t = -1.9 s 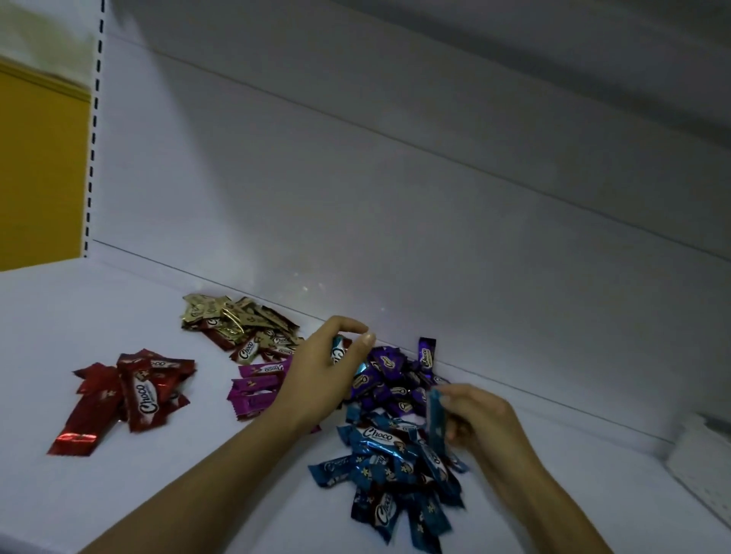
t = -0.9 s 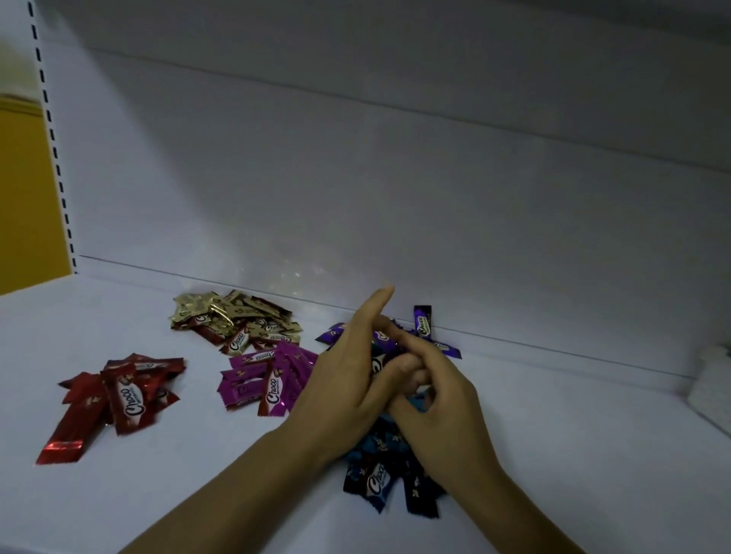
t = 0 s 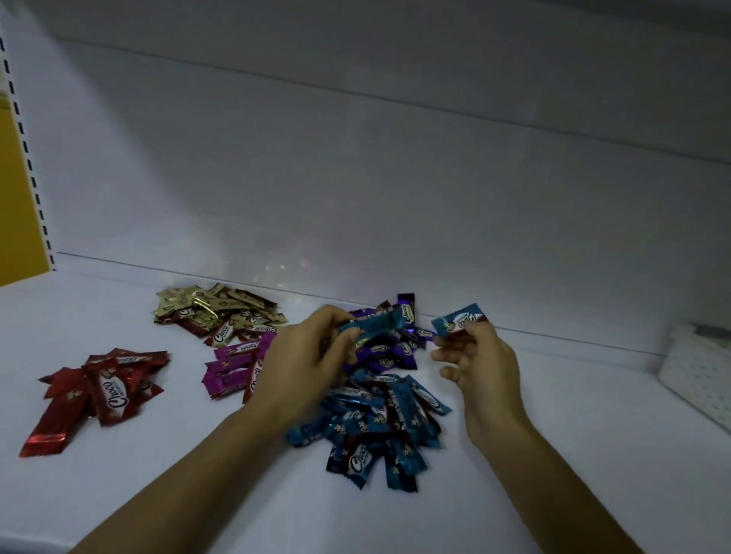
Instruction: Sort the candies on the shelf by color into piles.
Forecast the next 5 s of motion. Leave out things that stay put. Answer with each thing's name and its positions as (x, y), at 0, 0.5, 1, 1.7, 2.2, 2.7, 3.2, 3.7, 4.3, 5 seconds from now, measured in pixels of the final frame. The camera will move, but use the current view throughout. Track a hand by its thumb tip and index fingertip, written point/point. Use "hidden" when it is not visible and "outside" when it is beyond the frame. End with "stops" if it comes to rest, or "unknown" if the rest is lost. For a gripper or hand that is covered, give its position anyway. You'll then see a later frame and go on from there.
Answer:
blue wrapped candy: (376, 323) (377, 326) (402, 361) hidden hidden hidden hidden hidden hidden hidden
gold wrapped candy: hidden (371, 353) (351, 310) hidden hidden hidden hidden hidden hidden hidden
left hand: (355, 329)/(360, 330) (360, 337)/(344, 343) (337, 321)/(339, 303) (233, 268)/(209, 256) (432, 465)/(400, 343) (437, 480)/(399, 360) (436, 446)/(394, 352) (436, 451)/(396, 373) (428, 449)/(388, 374) (435, 455)/(402, 402)
right hand: (458, 322)/(439, 324) (402, 331)/(393, 316) (410, 339)/(396, 351) (372, 360)/(384, 382) (402, 345)/(401, 357) (394, 372)/(388, 391) (396, 366)/(390, 382) (452, 395)/(444, 398) (485, 440)/(487, 444) (488, 474)/(488, 460)

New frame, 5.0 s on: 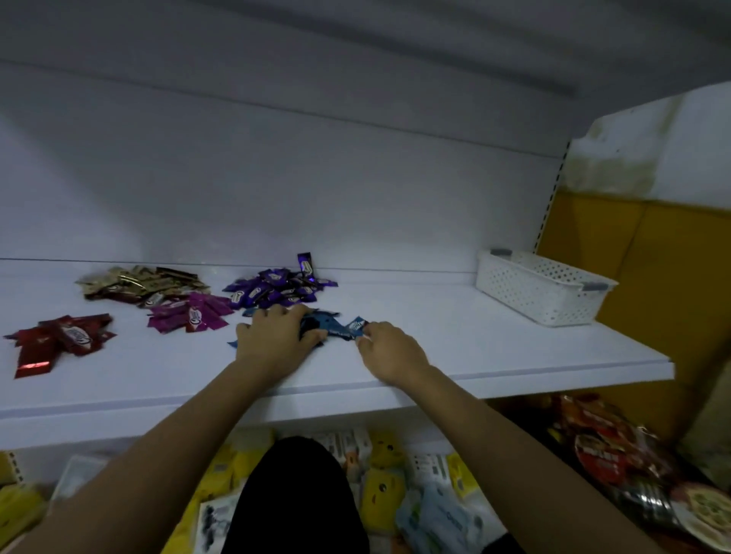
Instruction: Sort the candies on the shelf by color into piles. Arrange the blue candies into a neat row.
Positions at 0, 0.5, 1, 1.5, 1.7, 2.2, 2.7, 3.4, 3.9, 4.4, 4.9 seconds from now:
bunch of blue candies: hidden hidden hidden hidden hidden (292, 291) (275, 271) (439, 283) (432, 286) (422, 281) (415, 281)
blue Choco candy: hidden hidden hidden hidden hidden hidden hidden (458, 268) (458, 268) (464, 298) (453, 297)
blue Choco candy: hidden hidden hidden hidden hidden hidden hidden hidden (448, 282) (436, 275) (428, 273)
blue Choco candy: hidden hidden hidden hidden hidden hidden hidden hidden (426, 271) (412, 267) (403, 267)
left hand: (327, 331)/(304, 311) (329, 333)/(311, 305) (332, 332)/(311, 302) (335, 337)/(316, 296) (331, 330)/(323, 305) (309, 290)/(302, 287) (283, 256)/(268, 255) (447, 258)/(448, 267) (436, 269)/(437, 270) (424, 262)/(423, 264) (415, 260)/(414, 262)
right hand: (359, 334)/(363, 334) (358, 332)/(364, 325) (361, 328)/(364, 322) (339, 327)/(347, 301) (325, 322)/(327, 315) (346, 303)/(344, 303) (349, 302)/(347, 307) (445, 270)/(442, 273) (454, 268)/(442, 269) (464, 276)/(464, 278) (448, 300)/(443, 300)

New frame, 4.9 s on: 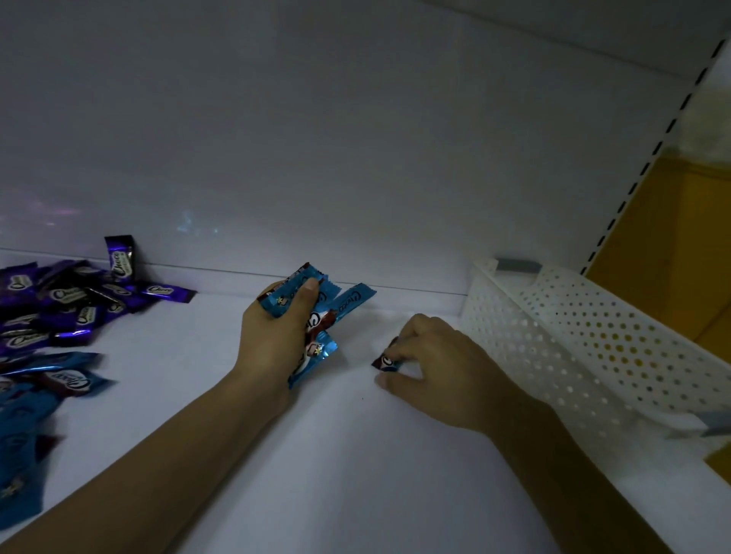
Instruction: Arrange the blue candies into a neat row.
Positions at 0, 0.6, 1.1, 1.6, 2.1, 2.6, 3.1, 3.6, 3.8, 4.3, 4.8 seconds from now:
bunch of blue candies: (311, 320) (311, 320) (322, 318) (321, 318) (313, 314) (318, 314) (333, 327) (341, 332) (341, 336) (338, 338) (311, 316)
blue Choco candy: (389, 359) (388, 316) (391, 312) stops
blue Choco candy: (343, 305) (348, 313) (357, 316) (344, 330) (392, 326) (390, 310) (391, 314) stops
blue Choco candy: hidden hidden hidden hidden hidden hidden hidden hidden hidden (367, 319) (387, 304)
blue Choco candy: (290, 290) (290, 290) (306, 287) (306, 288) (296, 285) (302, 286) (326, 295) (332, 303) (334, 307) (331, 305) (290, 286)
left hand: (315, 279)/(322, 278) (309, 282)/(319, 279) (320, 282)/(326, 273) (321, 286)/(326, 277) (308, 279)/(312, 273) (313, 284)/(318, 278) (338, 296)/(327, 298) (349, 303)/(350, 301) (351, 306)/(339, 287) (351, 302)/(358, 306) (306, 275)/(319, 277)
right hand: (374, 367)/(375, 357) (366, 329)/(383, 304) (360, 317)/(347, 315) (334, 333)/(329, 321) (400, 313)/(392, 314) (400, 302)/(390, 297) (391, 321)/(384, 298) (397, 327)/(389, 305) (400, 327)/(390, 305) (375, 304)/(357, 313) (405, 284)/(395, 298)

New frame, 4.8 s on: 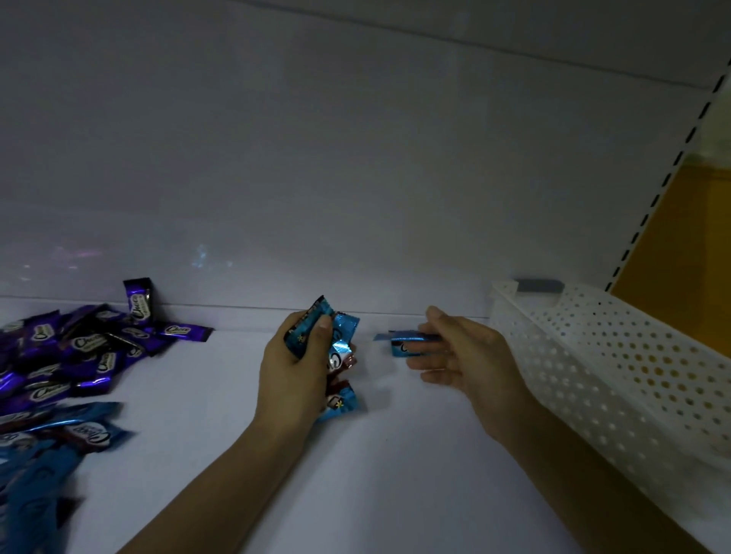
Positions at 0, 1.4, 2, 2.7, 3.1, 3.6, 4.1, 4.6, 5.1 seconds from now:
bunch of blue candies: (330, 354) (337, 357) (337, 357) (367, 391) (341, 366) (346, 368) stops
blue Choco candy: (407, 336) (415, 352) stops
blue Choco candy: (307, 323) (311, 327) (312, 327) (388, 329) (403, 329) (440, 330) (413, 379) (419, 366) (418, 364)
left hand: (323, 311)/(336, 312) (325, 314)/(337, 318) (327, 314)/(339, 316) (385, 354)/(390, 354) (338, 322)/(346, 331) (344, 321)/(347, 334) stops
right hand: (425, 314)/(415, 329) (438, 339)/(427, 324) (424, 347)/(413, 332) (411, 326)/(399, 330) (423, 320)/(421, 321) (442, 332)/(434, 307) (404, 374)/(393, 355) (429, 357)/(428, 344) (426, 354)/(415, 337)

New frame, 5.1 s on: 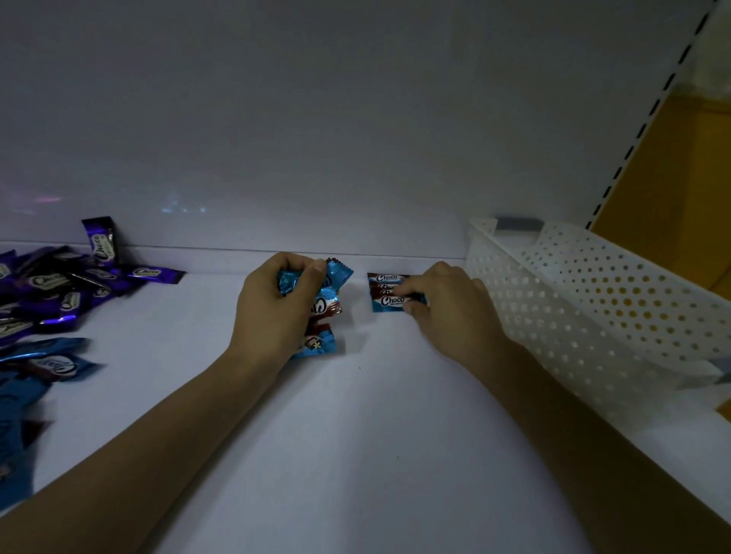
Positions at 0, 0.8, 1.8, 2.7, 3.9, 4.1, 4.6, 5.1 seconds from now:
bunch of blue candies: (321, 304) (338, 312) (337, 316) (339, 317) (321, 290) (324, 290) (330, 294) (333, 296)
blue Choco candy: hidden (363, 283) (395, 324) (404, 312) (393, 305) stops
blue Choco candy: hidden hidden hidden hidden (407, 291) (401, 337) (415, 334) (400, 316)
left hand: (318, 257)/(320, 269) (349, 274)/(348, 284) (342, 268)/(343, 281) (340, 268)/(344, 284) (311, 257)/(319, 271) (315, 259)/(321, 273) (324, 264)/(328, 279) (329, 264)/(333, 278)
right hand: (403, 292)/(392, 276) (373, 267)/(371, 283) (432, 303)/(408, 304) (405, 303)/(406, 290) (412, 281)/(410, 263) (410, 325)/(413, 300) (413, 325)/(414, 319) (403, 303)/(403, 294)

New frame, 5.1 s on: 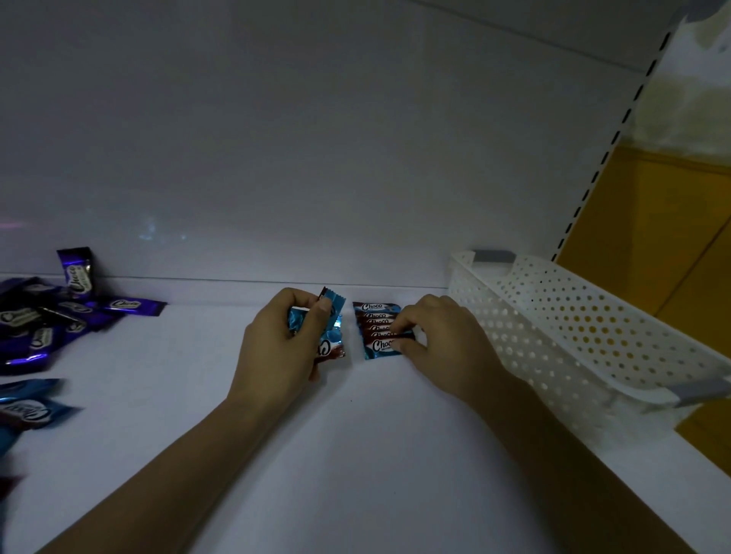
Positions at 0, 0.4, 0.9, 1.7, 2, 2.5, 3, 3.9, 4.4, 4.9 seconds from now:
bunch of blue candies: (324, 329) (335, 350) (334, 343) (320, 332) (326, 338) (326, 337) (325, 340) (301, 321) (306, 325) (307, 326)
blue Choco candy: hidden (369, 315) (378, 308) (394, 344) (390, 357) (389, 354) stops
blue Choco candy: hidden hidden hidden hidden hidden (330, 323) (359, 310) (398, 368) (392, 364) (393, 363)
blue Choco candy: hidden hidden hidden hidden hidden hidden hidden (321, 314) (345, 313) (346, 315)
left hand: (321, 298)/(324, 311) (369, 329)/(357, 328) (352, 316)/(359, 323) (329, 302)/(329, 307) (326, 320)/(331, 306) (341, 323)/(345, 317) (344, 314)/(347, 319) (319, 321)/(315, 282) (335, 313)/(336, 325) (340, 317)/(344, 319)
right hand: (390, 334)/(389, 324) (383, 309)/(380, 321) (413, 272)/(375, 306) (405, 335)/(396, 333) (393, 344)/(390, 342) (393, 338)/(391, 336) (383, 306)/(382, 309) (399, 351)/(389, 345) (387, 343)/(382, 339) (388, 329)/(375, 312)

